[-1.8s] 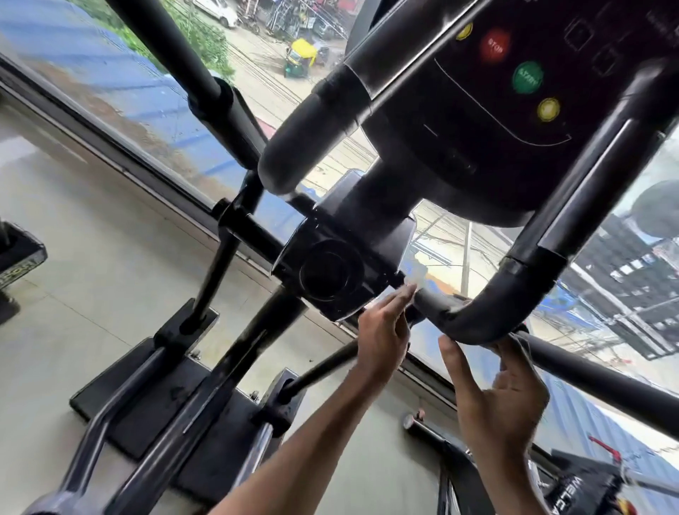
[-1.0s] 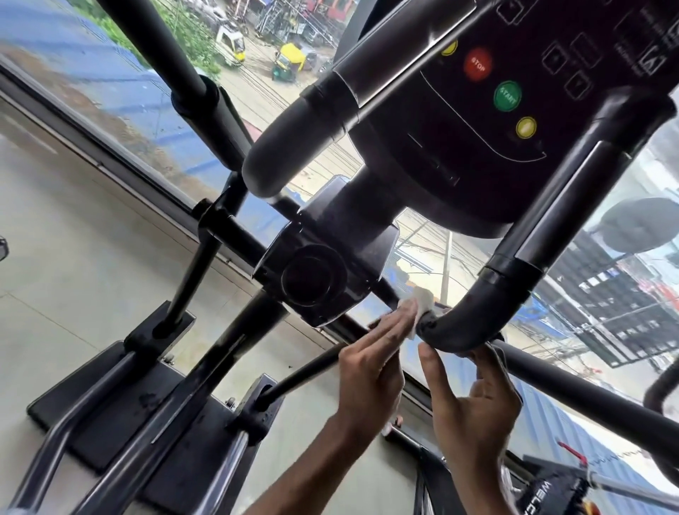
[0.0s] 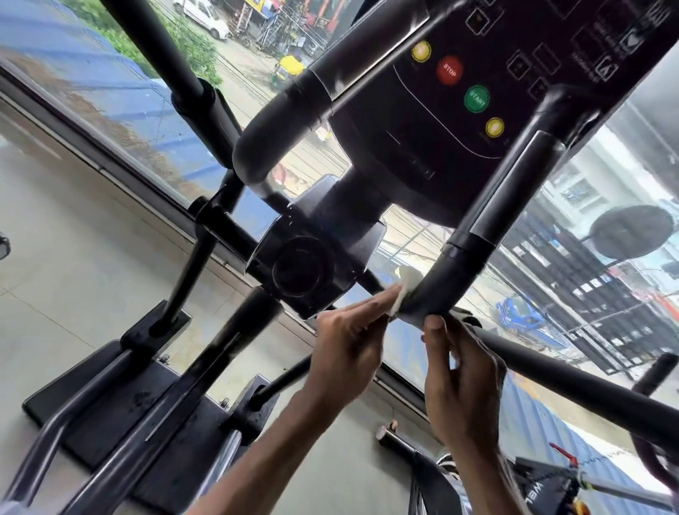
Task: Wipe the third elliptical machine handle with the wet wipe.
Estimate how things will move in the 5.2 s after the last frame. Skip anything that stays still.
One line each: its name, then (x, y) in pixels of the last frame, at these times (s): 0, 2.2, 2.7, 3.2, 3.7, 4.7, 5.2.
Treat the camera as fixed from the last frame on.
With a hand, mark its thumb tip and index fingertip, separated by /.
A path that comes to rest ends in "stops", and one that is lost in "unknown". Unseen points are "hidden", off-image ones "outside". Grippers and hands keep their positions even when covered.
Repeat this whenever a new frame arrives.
white wet wipe: (405, 282) hidden (389, 288) (393, 291) (370, 281) (394, 282) (401, 347)

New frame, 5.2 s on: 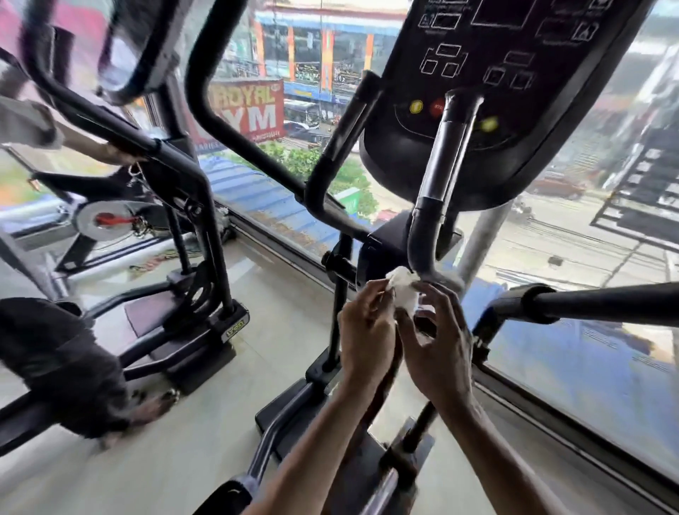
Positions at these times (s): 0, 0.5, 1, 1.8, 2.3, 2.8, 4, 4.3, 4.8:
white wet wipe: (401, 287) (359, 256) (337, 204) (339, 202) (331, 203) (333, 202) (332, 207) (334, 246) (397, 321)
left hand: (390, 295)/(405, 289) (330, 249)/(336, 253) (312, 202)/(309, 194) (306, 202)/(308, 191) (306, 203)/(309, 191) (306, 203)/(309, 190) (309, 218)/(302, 199) (321, 242)/(325, 244) (394, 316)/(392, 309)
right hand: (403, 310)/(414, 286) (365, 259)/(366, 261) (337, 205)/(340, 200) (345, 209)/(343, 198) (330, 214)/(332, 199) (329, 214)/(330, 198) (328, 217)/(324, 222) (338, 256)/(330, 249) (403, 322)/(395, 318)

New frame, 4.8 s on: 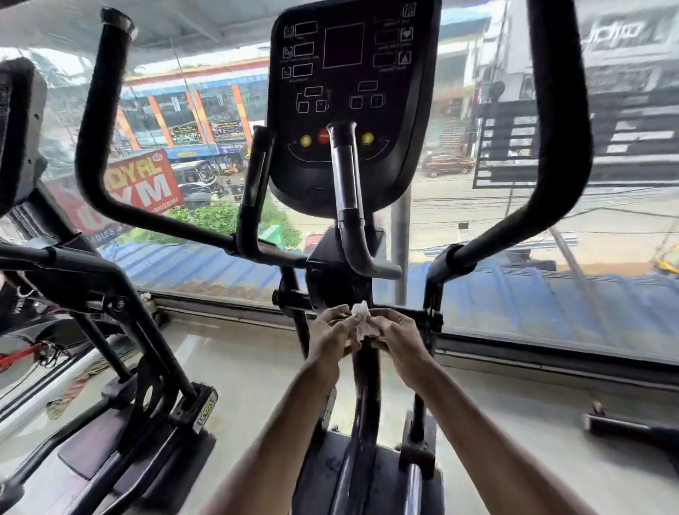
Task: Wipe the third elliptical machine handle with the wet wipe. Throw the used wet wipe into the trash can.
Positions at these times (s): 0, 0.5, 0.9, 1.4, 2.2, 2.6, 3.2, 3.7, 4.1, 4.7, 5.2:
white wet wipe: (363, 320) (582, 455) outside hidden hidden hidden hidden hidden hidden hidden hidden
left hand: (359, 317)/(355, 312) (590, 460)/(585, 451) outside unknown
right hand: (368, 319)/(360, 318) (608, 462)/(598, 459) outside unknown

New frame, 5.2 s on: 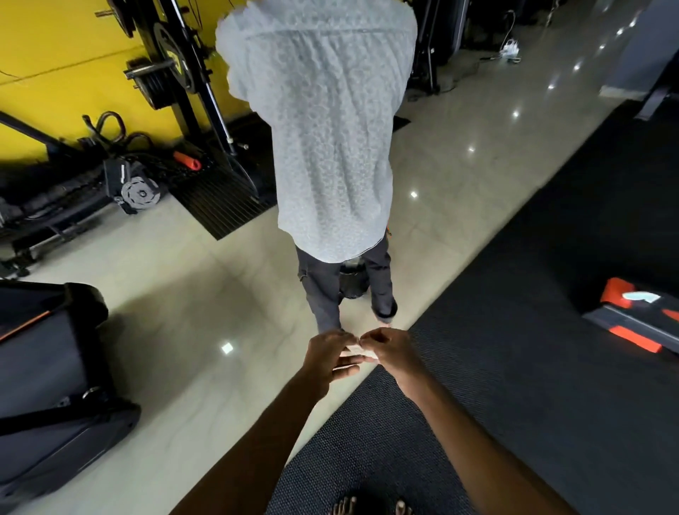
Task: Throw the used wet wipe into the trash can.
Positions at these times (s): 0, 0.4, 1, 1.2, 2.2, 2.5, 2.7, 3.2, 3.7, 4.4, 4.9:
white wet wipe: (361, 350) (350, 337) (308, 269) (304, 253) (310, 187) (311, 186) (313, 187) (326, 203) (343, 235) hidden hidden
left hand: (354, 341)/(356, 339) (345, 331)/(343, 333) (303, 262)/(300, 264) (300, 242)/(300, 246) (307, 185)/(306, 184) (308, 182)/(309, 181) (310, 184)/(311, 183) (321, 198)/(324, 199) (331, 223)/(333, 223) (338, 213)/(339, 213) (327, 183)/(327, 182)
right hand: (359, 344)/(360, 344) (347, 334)/(353, 330) (314, 257)/(316, 264) (308, 242)/(311, 243) (314, 186)/(314, 188) (314, 188)/(314, 189) (314, 189)/(315, 189) (326, 205)/(328, 205) (341, 236)/(343, 237) (347, 233)/(350, 235) (336, 203)/(337, 205)

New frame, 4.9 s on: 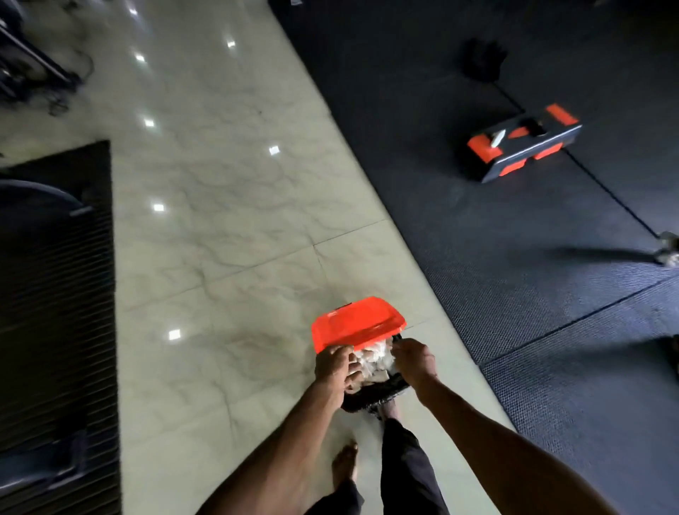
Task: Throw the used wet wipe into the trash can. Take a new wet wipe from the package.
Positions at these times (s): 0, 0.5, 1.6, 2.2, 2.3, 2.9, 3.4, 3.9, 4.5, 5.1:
left hand: (353, 351)/(356, 350) (473, 395)/(479, 401) outside unknown
right hand: (393, 352)/(389, 351) (528, 419)/(524, 410) outside unknown

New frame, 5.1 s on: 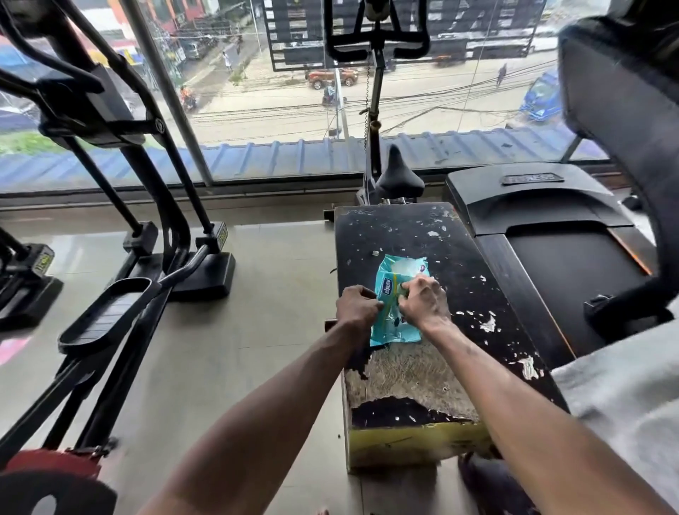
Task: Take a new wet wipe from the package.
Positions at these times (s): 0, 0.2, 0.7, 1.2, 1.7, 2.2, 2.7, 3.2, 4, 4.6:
left hand: (381, 305)/(376, 300) (382, 304)/(378, 300) (383, 305)/(377, 300) (383, 305)/(375, 300) (383, 304)/(376, 299) (382, 303)/(376, 297) (385, 299)/(375, 292) (380, 306)/(379, 294) (400, 291)/(395, 280) (398, 277)/(397, 277)
right hand: (406, 289)/(405, 296) (405, 290)/(405, 295) (405, 291)/(404, 298) (403, 289)/(409, 297) (401, 292)/(407, 294) (407, 289)/(411, 293) (398, 292)/(404, 292) (404, 289)/(406, 296) (415, 278)/(413, 280) (428, 277)/(420, 277)

